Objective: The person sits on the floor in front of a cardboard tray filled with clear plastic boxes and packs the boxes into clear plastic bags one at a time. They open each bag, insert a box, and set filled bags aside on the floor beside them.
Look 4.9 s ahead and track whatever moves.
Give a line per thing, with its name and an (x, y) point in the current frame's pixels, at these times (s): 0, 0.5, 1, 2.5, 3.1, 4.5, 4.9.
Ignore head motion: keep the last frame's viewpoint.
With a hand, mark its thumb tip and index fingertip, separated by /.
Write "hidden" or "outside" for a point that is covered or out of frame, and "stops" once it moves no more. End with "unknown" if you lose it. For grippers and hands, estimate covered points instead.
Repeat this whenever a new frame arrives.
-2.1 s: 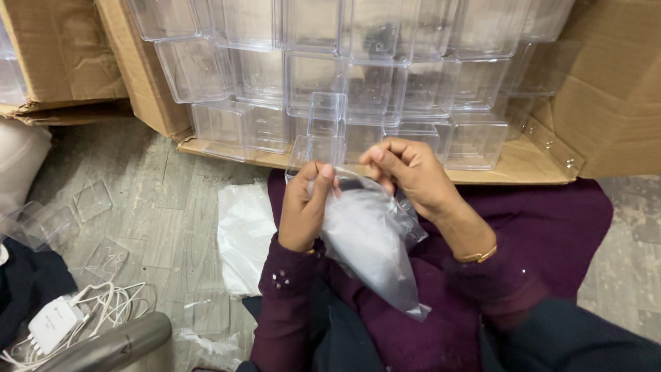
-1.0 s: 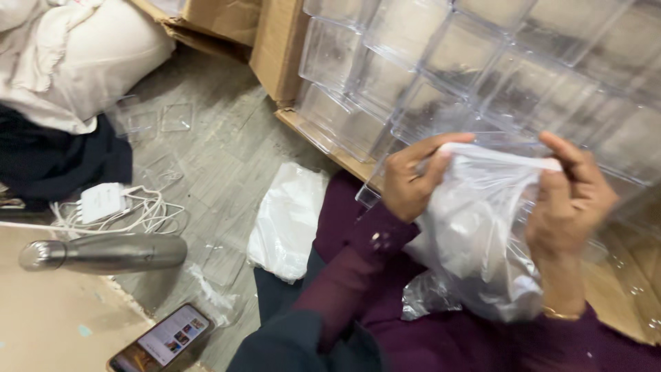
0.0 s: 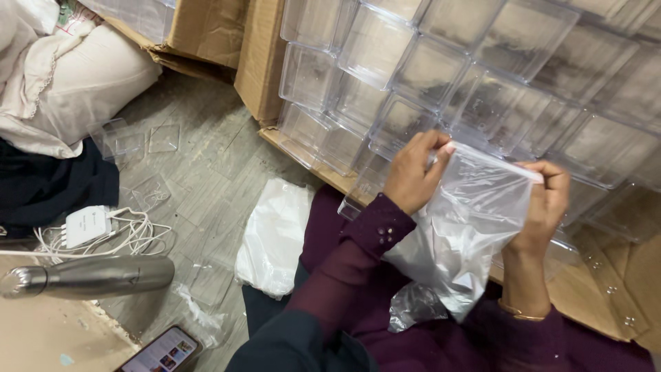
bunch of clear plastic bags: (413, 248) (358, 288) (296, 142) (313, 259) (364, 269) (379, 281) (382, 284)
clear plastic bag: (473, 222) (445, 284) (455, 252) outside hidden hidden hidden
clear plastic bag: hidden hidden hidden hidden hidden (446, 286) (457, 243)
clear plastic box: (491, 186) (458, 233) (478, 211) hidden hidden hidden hidden
clear plastic box: hidden hidden hidden (361, 213) (403, 205) hidden (467, 235)
left hand: (450, 148)/(443, 145) (407, 202)/(426, 161) (282, 89)/(272, 85) (340, 208)/(337, 199) (381, 210)/(376, 193) (444, 217)/(432, 215) (441, 225)/(460, 207)
right hand: (536, 173)/(533, 167) (490, 240)/(444, 237) (511, 214)/(466, 211) outside (494, 279)/(542, 266) (560, 275)/(541, 277) (520, 266)/(514, 242)

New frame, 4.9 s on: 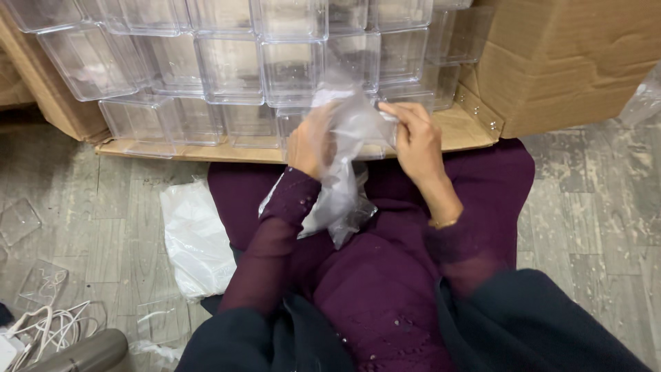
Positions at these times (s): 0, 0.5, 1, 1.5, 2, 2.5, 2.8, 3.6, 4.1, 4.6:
bunch of clear plastic bags: (315, 207) (348, 209) (367, 196) (366, 202) (360, 190) (342, 218) (290, 160) (300, 158) (302, 152) (302, 158)
clear plastic bag: (351, 134) (405, 134) (487, 160) hidden hidden hidden hidden hidden hidden hidden
clear plastic bag: hidden hidden hidden hidden hidden (346, 182) (327, 95) (325, 86) (459, 123) (583, 143)
clear plastic box: (356, 124) (401, 152) (511, 140) hidden hidden hidden hidden hidden hidden hidden
clear plastic box: hidden hidden hidden hidden hidden hidden hidden (313, 61) (475, 95) hidden
left hand: (332, 128)/(337, 103) (365, 143)/(366, 134) (398, 106)/(388, 96) (384, 123)/(392, 134) (365, 105)/(375, 113) (306, 106)/(310, 125) (278, 35)/(268, 41) (270, 36)/(273, 30) (300, 51)/(282, 26) (272, 86)/(278, 74)
right hand: (404, 123)/(389, 105) (429, 147)/(428, 131) (532, 170)/(530, 145) (654, 132)/(639, 132) (380, 137)/(377, 124) (369, 116)/(364, 131) (364, 6)/(359, 2) (341, 36)/(339, 33) (507, 142)/(497, 93) (637, 144)/(624, 151)

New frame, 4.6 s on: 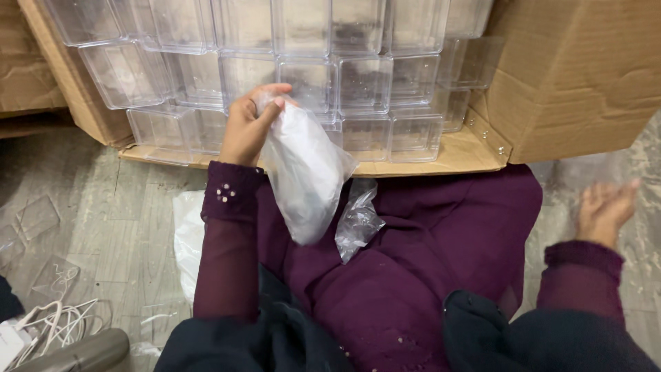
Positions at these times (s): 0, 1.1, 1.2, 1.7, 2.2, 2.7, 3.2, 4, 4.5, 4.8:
bunch of clear plastic bags: (307, 170) (313, 204) (304, 196) (302, 185) (301, 200) (287, 177) (218, 193) (306, 202) (300, 220) (300, 236)
clear plastic bag: hidden (314, 173) (321, 169) (324, 154) (337, 161) (468, 148) (584, 180) hidden hidden hidden
clear plastic bag: hidden hidden hidden hidden hidden hidden hidden hidden (307, 189) (308, 206)
clear plastic box: (307, 88) (307, 88) (307, 88) (311, 77) (327, 144) (486, 123) hidden hidden hidden hidden
left hand: (282, 101)/(288, 90) (264, 104)/(271, 113) (276, 101)/(276, 112) (276, 74)/(273, 53) (296, 114)/(297, 111) (281, 98)/(266, 86) (184, 120)/(174, 123) (279, 123)/(297, 135) (295, 144)/(300, 142) (282, 147)/(292, 159)
right hand: (643, 174)/(631, 181) (346, 117)/(340, 132) (376, 97)/(367, 108) (360, 86)/(347, 64) (356, 119)/(355, 116) (506, 141)/(479, 137) (620, 188)/(603, 184) (312, 163)/(313, 150) (324, 151)/(327, 146) (331, 146)/(326, 156)

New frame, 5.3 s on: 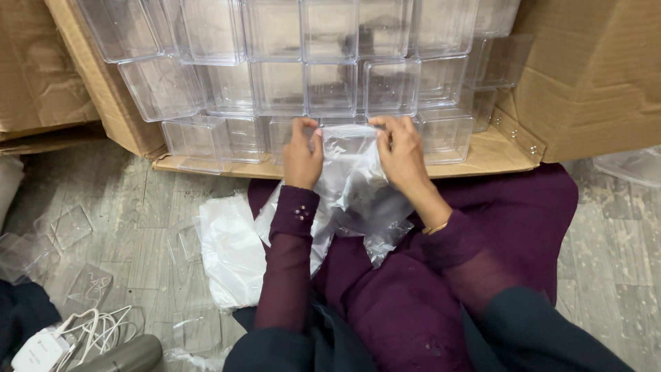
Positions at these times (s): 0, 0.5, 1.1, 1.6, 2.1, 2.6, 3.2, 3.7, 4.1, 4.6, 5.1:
bunch of clear plastic bags: (315, 222) (324, 231) (222, 189) (306, 201) (233, 201) (233, 202) (241, 206) (232, 213) (258, 181) (326, 190) (346, 194)
clear plastic bag: (356, 181) (352, 190) (627, 178) (609, 163) hidden hidden hidden hidden hidden hidden hidden
clear plastic box: (346, 139) (350, 178) (642, 174) hidden hidden hidden hidden hidden hidden hidden hidden
clear plastic box: hidden hidden (206, 139) (345, 135) (362, 156) (362, 156) (362, 156) (362, 156) (362, 156) hidden hidden
clear plastic box: hidden hidden hidden (202, 144) (201, 141) (308, 156) stops
clear plastic box: (162, 89) (162, 89) (162, 89) (162, 89) (162, 89) (162, 89) (195, 138) (192, 142) (322, 95) (337, 92) (335, 88)
clear plastic box: hidden hidden hidden hidden hidden (197, 143) (258, 148) stops
left hand: (319, 132)/(313, 126) (326, 167)/(325, 159) (173, 125)/(147, 125) (301, 133)/(280, 144) (187, 144)/(168, 142) (184, 152)/(156, 153) (192, 137)/(176, 146) (193, 138)/(161, 135) (314, 98)/(285, 88) (306, 97)/(308, 93) (329, 125)/(322, 130)
right hand: (380, 133)/(373, 121) (378, 155)/(372, 153) outside (639, 154)/(627, 155) (604, 139)/(643, 124) (432, 142)/(443, 119) (430, 146)/(446, 121) (430, 147)/(445, 122) (429, 147)/(443, 124) (342, 146)/(343, 111) (358, 134)/(355, 131)

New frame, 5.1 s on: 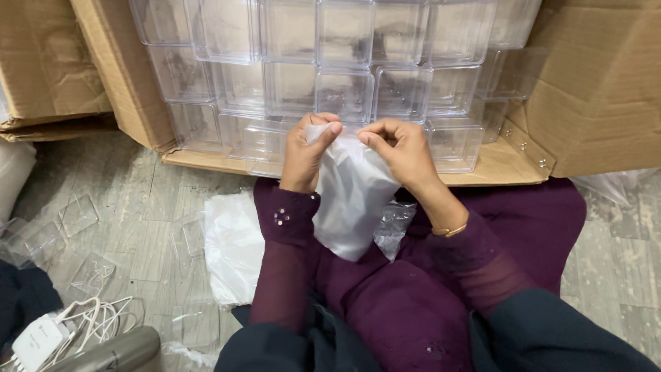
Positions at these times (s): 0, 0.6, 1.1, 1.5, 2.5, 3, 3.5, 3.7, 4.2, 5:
bunch of clear plastic bags: (349, 196) (337, 187) (352, 197) (354, 209) (374, 183) (378, 182) (388, 196) (378, 201) (378, 207) (343, 230)
clear plastic bag: hidden (361, 161) (384, 152) (390, 144) (605, 225) (583, 207) hidden hidden hidden hidden
clear plastic bag: hidden hidden hidden hidden hidden hidden hidden hidden (385, 188) (394, 199)
clear plastic box: (344, 97) (344, 97) (361, 88) (382, 127) (615, 226) hidden hidden hidden hidden hidden
left hand: (336, 127)/(329, 131) (319, 98)/(312, 112) (326, 91)/(330, 89) (348, 111)/(346, 105) (374, 119)/(370, 122) (374, 122)/(372, 123) (380, 112)/(390, 122) (362, 116)/(376, 130) (384, 152)/(370, 152) (351, 144)/(358, 126)
right hand: (364, 137)/(361, 134) (405, 91)/(400, 92) (403, 92)/(401, 80) (409, 120)/(398, 109) (654, 251)/(630, 251) outside/(635, 142) (431, 157)/(432, 135) (385, 165)/(388, 152) (405, 157)/(408, 154) (413, 149)/(398, 125)

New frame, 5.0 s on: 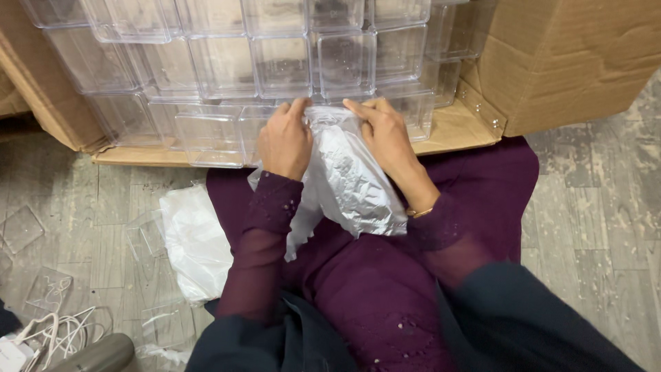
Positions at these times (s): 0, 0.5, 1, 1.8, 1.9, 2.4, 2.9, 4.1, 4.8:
bunch of clear plastic bags: (305, 212) (319, 212) (328, 219) (339, 182) (337, 181) (341, 182) (342, 188) (315, 204) (272, 175)
clear plastic bag: (353, 174) (371, 188) (382, 196) (587, 172) (578, 198) hidden hidden hidden hidden
clear plastic bag: hidden hidden hidden hidden hidden hidden (352, 172) (345, 178) (441, 152)
clear plastic box: (330, 116) (365, 130) (376, 170) (600, 173) (581, 196) hidden hidden hidden hidden
left hand: (302, 121)/(307, 100) (335, 134)/(339, 110) (344, 150)/(353, 148) (330, 113)/(328, 94) (328, 114)/(330, 100) (323, 105)/(334, 94) (341, 135)/(343, 118) (307, 143)/(315, 139) (285, 101)/(267, 70)
right hand: (367, 119)/(348, 96) (406, 142)/(393, 110) (408, 153)/(404, 147) (641, 187)/(623, 172) (621, 193)/(612, 185) (597, 116)/(632, 104) (363, 142)/(362, 134) (377, 139)/(369, 129) (473, 160)/(479, 122)

